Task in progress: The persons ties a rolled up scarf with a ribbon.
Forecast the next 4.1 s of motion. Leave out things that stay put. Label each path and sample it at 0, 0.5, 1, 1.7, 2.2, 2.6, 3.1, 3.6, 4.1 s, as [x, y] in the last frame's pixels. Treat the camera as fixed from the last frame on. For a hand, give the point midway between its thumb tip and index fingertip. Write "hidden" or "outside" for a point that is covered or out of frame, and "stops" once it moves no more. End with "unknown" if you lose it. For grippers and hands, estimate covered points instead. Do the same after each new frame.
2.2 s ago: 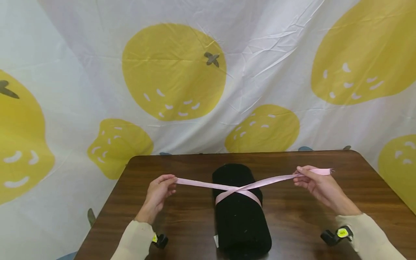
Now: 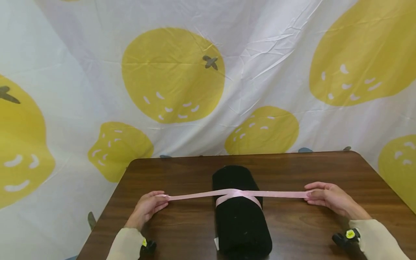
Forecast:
left hand: [172, 191] [172, 194] [171, 193] [171, 193] [170, 192] [166, 192] [172, 185] [201, 179] [224, 180]
right hand: [303, 188] [303, 189] [303, 190] [303, 190] [303, 190] [303, 188] [301, 182] [268, 175] [247, 181]

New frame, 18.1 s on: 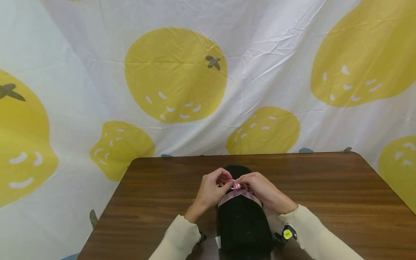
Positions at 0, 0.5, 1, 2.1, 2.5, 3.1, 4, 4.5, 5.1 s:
right hand: [237, 179] [239, 179] [237, 179] [235, 180] [236, 172] [237, 175] [241, 171] [244, 167] [244, 170]

